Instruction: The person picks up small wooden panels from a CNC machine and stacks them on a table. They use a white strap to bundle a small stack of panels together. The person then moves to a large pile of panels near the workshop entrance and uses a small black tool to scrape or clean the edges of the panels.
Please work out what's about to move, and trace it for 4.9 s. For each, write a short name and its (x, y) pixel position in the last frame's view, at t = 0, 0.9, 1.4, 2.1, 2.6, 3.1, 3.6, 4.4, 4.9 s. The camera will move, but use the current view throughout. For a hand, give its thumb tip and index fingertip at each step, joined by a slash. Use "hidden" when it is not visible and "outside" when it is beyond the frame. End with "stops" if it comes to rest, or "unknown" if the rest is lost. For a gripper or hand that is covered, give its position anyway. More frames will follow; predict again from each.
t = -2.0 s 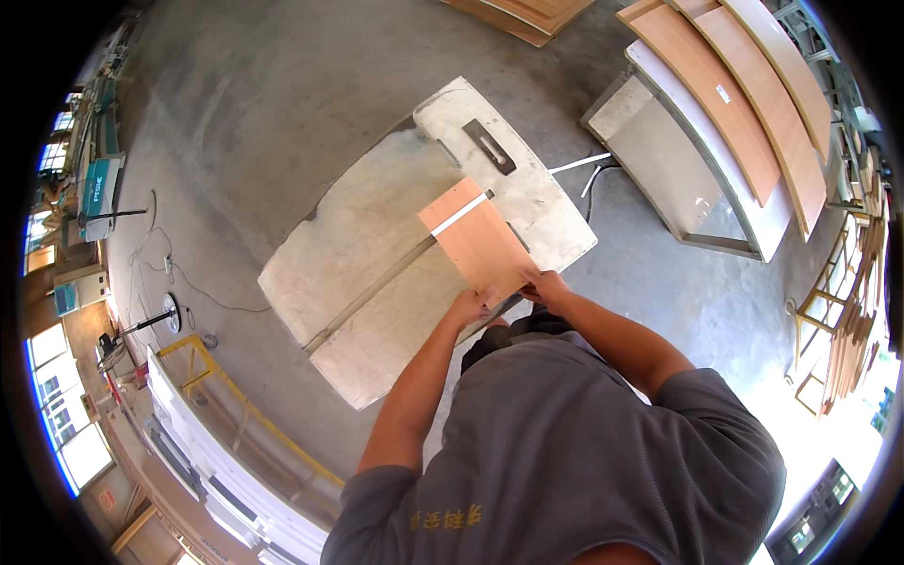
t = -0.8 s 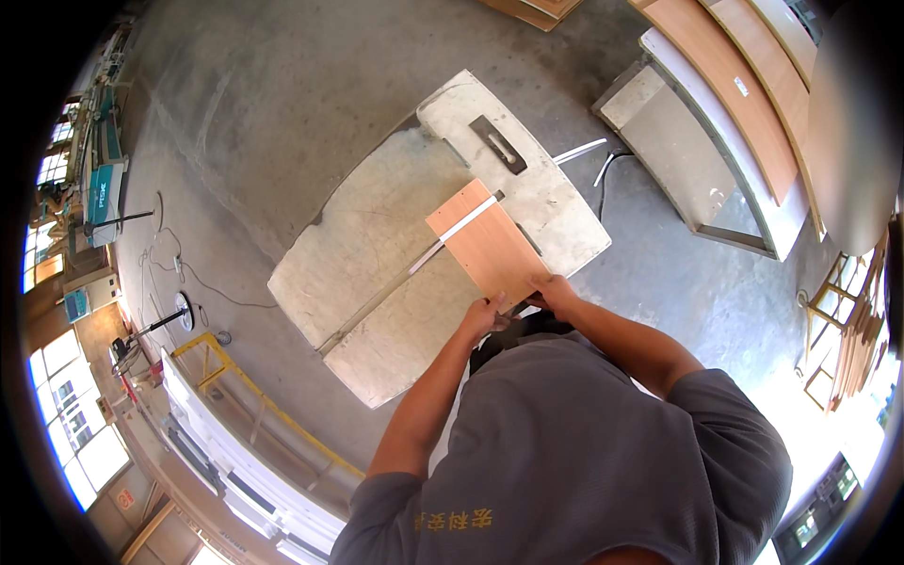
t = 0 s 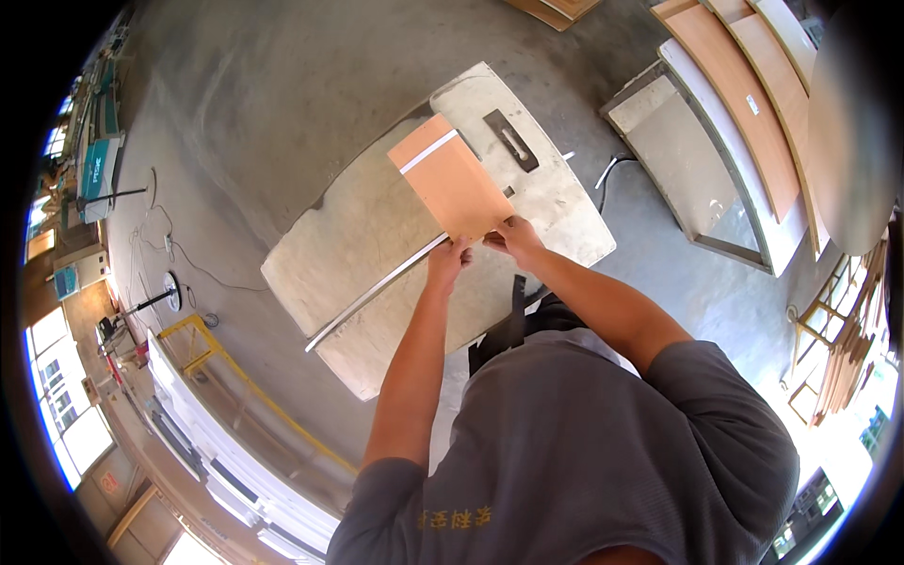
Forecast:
white plastic strap: (379, 290) (362, 293) (351, 289) (269, 346) (295, 269) (290, 200) (296, 265) (514, 261) (509, 206)
left hand: (463, 235)/(470, 243) (306, 285)/(299, 302) (331, 269)/(324, 265) (169, 401)/(186, 397) unknown
right hand: (494, 220)/(492, 226) (417, 309)/(408, 292) (495, 299)/(484, 284) (655, 132)/(659, 133) (594, 148)/(591, 156) (509, 182)/(508, 185) (508, 182)/(515, 167) (501, 261)/(491, 248) (505, 266)/(500, 259)

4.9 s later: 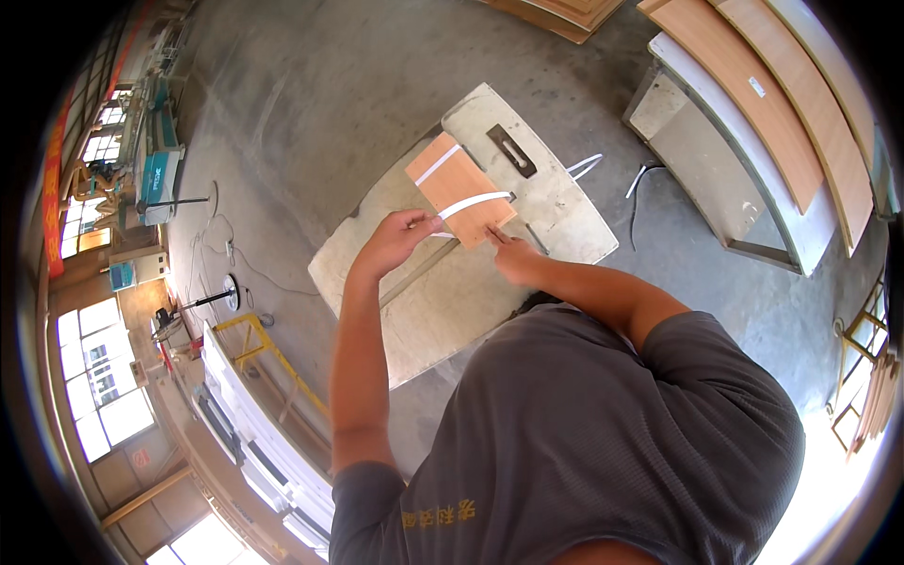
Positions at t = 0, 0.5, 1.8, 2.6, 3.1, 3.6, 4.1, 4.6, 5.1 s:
small bundle of wooden panels: (460, 189) (457, 189) (443, 202) (454, 193) (455, 192) (457, 199) (403, 152) (446, 6) outside
white plastic strap: (468, 202) (483, 215) (499, 201) (499, 201) (499, 201) (495, 213) (472, 97) (451, 6) outside
left hand: (437, 222)/(437, 233) (467, 231)/(450, 209) (469, 211)/(416, 211) (482, 207)/(430, 206) (485, 215)/(431, 215) (475, 212)/(423, 208) (408, 173)/(382, 161) (450, 17)/(428, 4) outside
right hand: (514, 269)/(512, 262) (510, 273)/(508, 264) (752, 267)/(748, 269) (752, 271)/(747, 273) (750, 222)/(749, 222) (723, 192)/(721, 193) (661, 27)/(654, 16) outside outside

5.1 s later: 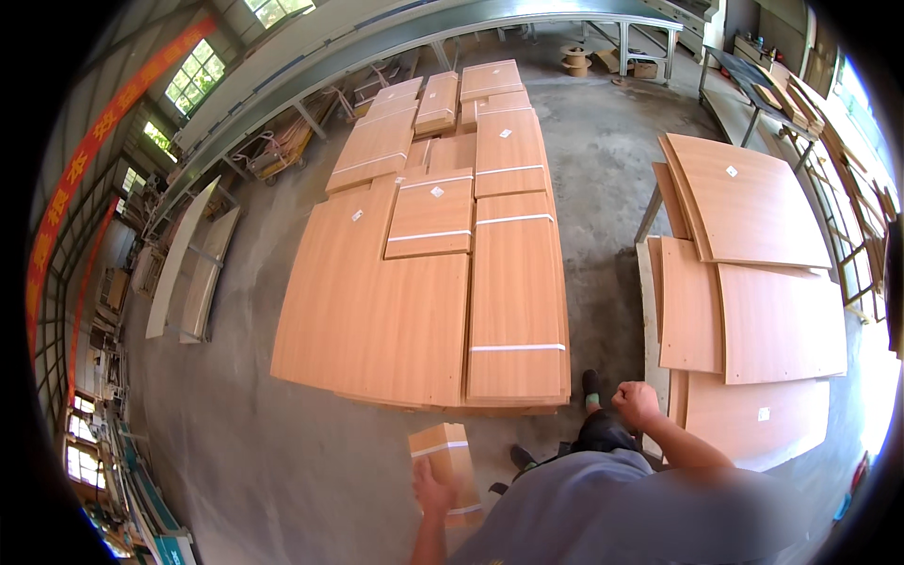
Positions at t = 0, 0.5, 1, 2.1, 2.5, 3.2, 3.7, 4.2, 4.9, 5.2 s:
small bundle of wooden panels: (445, 475) (481, 436) (502, 356) (425, 140) (419, 144) stops
white plastic strap: (463, 510) hidden hidden (427, 148) (425, 151) (419, 151) stops
left hand: (461, 480)/(423, 460) (505, 456)/(462, 440) (528, 389)/(479, 376) (432, 161)/(417, 148) (430, 162)/(416, 150) (424, 163)/(406, 164) (428, 161)/(411, 162) (496, 143)/(489, 149) (508, 173)/(489, 176) (510, 172)/(491, 177)
right hand: (617, 395)/(621, 399) (659, 346)/(656, 342) (623, 272)/(621, 272) (513, 154)/(511, 139) (515, 154)/(513, 139) (517, 153)/(513, 137) (515, 152)/(510, 136) (516, 151)/(513, 135) (511, 118)/(503, 107) (513, 121)/(508, 114)

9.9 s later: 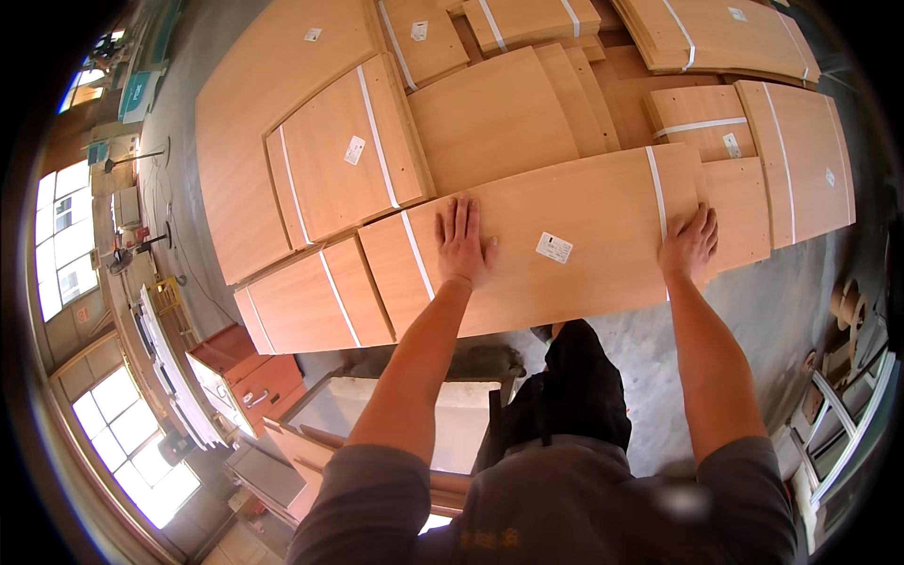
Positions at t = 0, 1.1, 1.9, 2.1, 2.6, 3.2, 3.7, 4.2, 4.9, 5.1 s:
left hand: (492, 241)/(474, 203) (436, 185)/(423, 187) (429, 194)/(422, 185) (426, 193)/(422, 183) (420, 184)/(421, 175) (423, 177)/(409, 137) (418, 175)/(418, 147) (526, 140)/(483, 113) (557, 159)/(531, 126) (552, 329)/(531, 296)

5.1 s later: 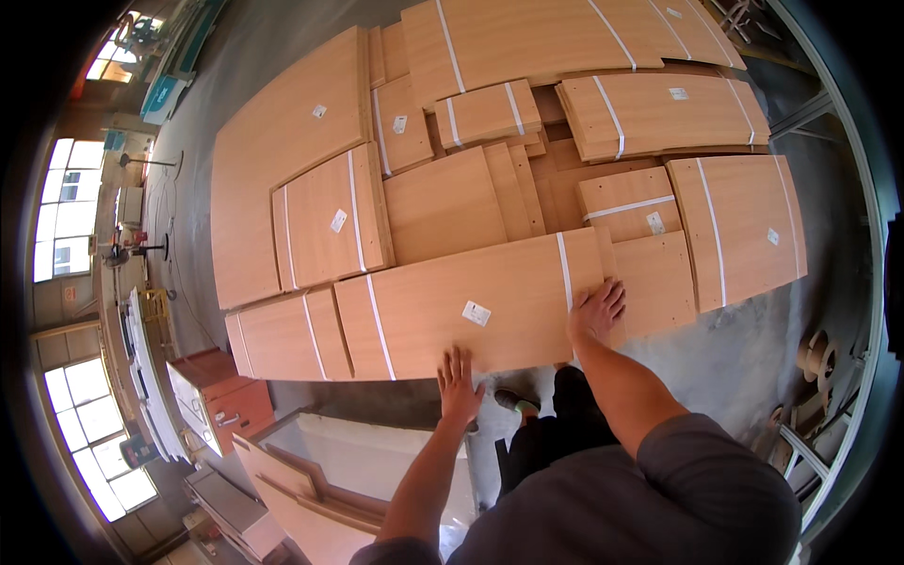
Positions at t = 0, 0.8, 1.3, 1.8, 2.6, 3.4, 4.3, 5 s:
left hand: (484, 382)/(467, 353) (549, 534)/(547, 527) (625, 549)/(625, 543) (650, 513)/(649, 507) outside outside outside outside
right hand: (586, 292)/(614, 280) (535, 402)/(537, 384) (514, 493)/(517, 483) (509, 513)/(506, 504) outside outside outside outside

